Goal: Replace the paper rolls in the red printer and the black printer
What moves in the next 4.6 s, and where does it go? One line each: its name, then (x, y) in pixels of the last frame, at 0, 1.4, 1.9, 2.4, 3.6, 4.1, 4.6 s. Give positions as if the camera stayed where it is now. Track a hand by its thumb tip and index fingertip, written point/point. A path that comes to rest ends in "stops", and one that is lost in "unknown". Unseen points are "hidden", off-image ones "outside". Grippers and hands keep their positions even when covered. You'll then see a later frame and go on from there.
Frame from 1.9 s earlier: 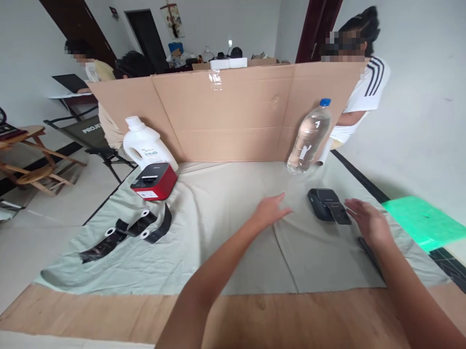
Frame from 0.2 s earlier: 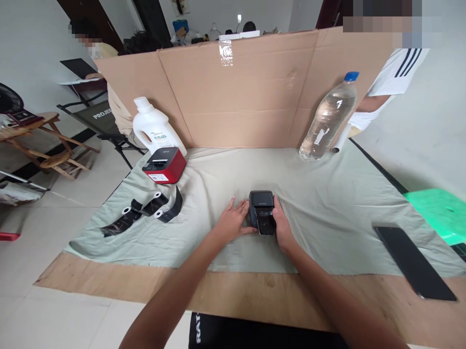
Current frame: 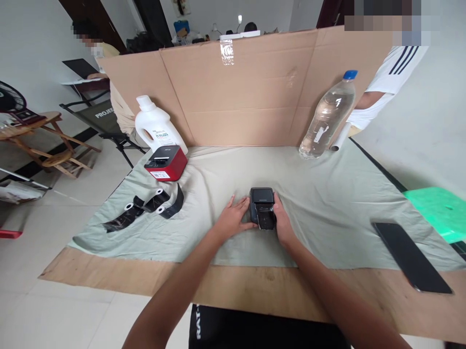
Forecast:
black portable printer: (262, 207) (262, 200) (260, 194) hidden (262, 203) (263, 201) (263, 197)
black paper roll with white core: (164, 211) (164, 211) (164, 211) (164, 211) (239, 202) (266, 190) (262, 194)
black paper roll with white core: hidden (264, 189) (215, 194) (196, 178) (194, 189) stops
right hand: (275, 202)/(273, 191) (264, 193)/(267, 189) (212, 185)/(211, 184) (195, 182)/(202, 173) (242, 205)/(240, 194) (271, 195)/(269, 188) (267, 195)/(262, 190)

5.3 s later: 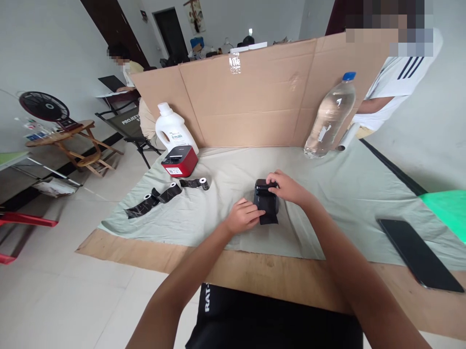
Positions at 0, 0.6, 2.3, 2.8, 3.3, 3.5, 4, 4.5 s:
black portable printer: (266, 198) (266, 201) (331, 185) stops
red printer with black lid: (180, 161) (180, 161) (180, 161) (182, 162) (188, 152) (222, 151) (260, 184) (260, 187)
left hand: (259, 214)/(264, 213) (259, 216)/(264, 215) (217, 183)/(221, 178) (166, 159)/(169, 162) (175, 150)/(180, 157) (205, 153)/(207, 152) (249, 190)/(246, 184) (250, 194)/(247, 187)
right hand: (271, 188)/(266, 185) (265, 192)/(264, 184) (311, 173)/(320, 158) unknown

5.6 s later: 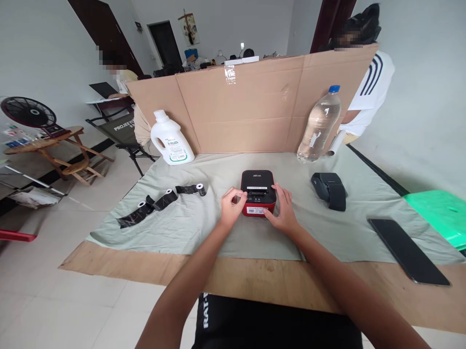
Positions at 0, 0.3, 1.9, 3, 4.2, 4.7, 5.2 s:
black paper roll with white core: (169, 196) (169, 196) (169, 196) (187, 192) (253, 194) hidden hidden
black paper roll with white core: hidden hidden (180, 195) (178, 204) stops
right hand: (264, 209)/(275, 183) (264, 208)/(276, 182) (176, 198)/(173, 194) (188, 190)/(182, 185) (263, 164)/(259, 161) (271, 184)/(264, 181) (271, 192)/(264, 188)

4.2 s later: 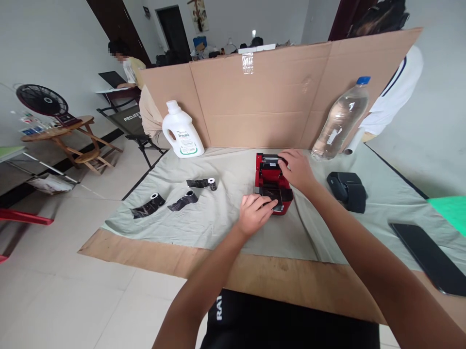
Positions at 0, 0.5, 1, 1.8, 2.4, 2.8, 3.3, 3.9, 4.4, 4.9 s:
red printer with black lid: (273, 186) (273, 188) (273, 188) (272, 188) (273, 190) (272, 188) (244, 164) (182, 160) stops
left hand: (271, 206)/(277, 202) (273, 204)/(282, 199) (272, 212)/(279, 209) (262, 201)/(259, 182) (265, 201)/(258, 179) (263, 201)/(254, 179) (236, 181)/(232, 155) (177, 171)/(179, 157) (174, 170)/(177, 157) (171, 178)/(172, 166)
right hand: (282, 160)/(277, 156) (290, 182)/(283, 178) (289, 190)/(281, 185) (289, 198)/(279, 184) (289, 199)/(285, 181) (285, 203)/(292, 181) (246, 181)/(257, 154) (185, 171)/(189, 160) (184, 167)/(187, 159) (211, 184)/(211, 183)

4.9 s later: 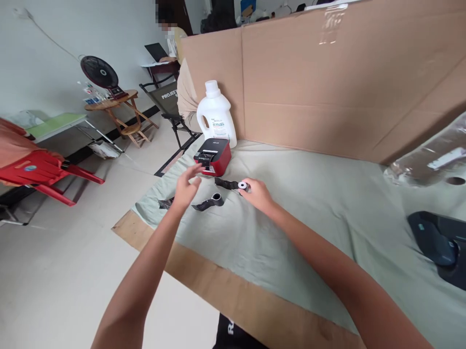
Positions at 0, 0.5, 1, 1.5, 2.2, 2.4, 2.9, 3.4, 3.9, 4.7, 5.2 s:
black portable printer: (439, 238) (439, 238) (439, 238) (439, 238) (385, 231) (347, 238) (339, 247) (341, 249) (345, 251) (350, 257) (347, 256)
black paper roll with white core: (243, 186) (280, 208) (258, 196) (214, 180) stops
left hand: (198, 178)/(201, 164) (287, 218)/(292, 207) (265, 203)/(268, 196) (221, 186)/(217, 179) (321, 234)/(326, 225) (330, 237)/(331, 226) (320, 242)/(321, 232) (319, 245)/(317, 246) (326, 243)/(319, 246) stops
right hand: (240, 191)/(241, 189) (288, 216)/(283, 205) (304, 215)/(305, 195) outside (376, 244)/(418, 227) (340, 250)/(376, 231) (322, 253)/(367, 238) (321, 253)/(366, 237) (327, 256)/(366, 239) (386, 256)/(373, 233) (366, 242)/(349, 231)

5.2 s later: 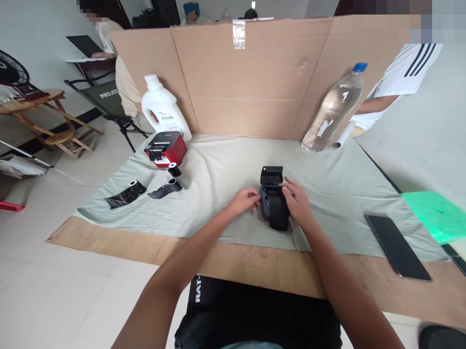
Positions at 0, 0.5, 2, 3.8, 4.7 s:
black paper roll with white core: (134, 188) (134, 188) (134, 188) (270, 187) (270, 185)
black paper roll with white core: (274, 194) (275, 191) (184, 163) (189, 171) (189, 171)
right hand: (284, 187)/(277, 185) (276, 192)/(272, 190) (187, 167)/(188, 159) (270, 180)/(269, 184) (268, 187)/(264, 185)

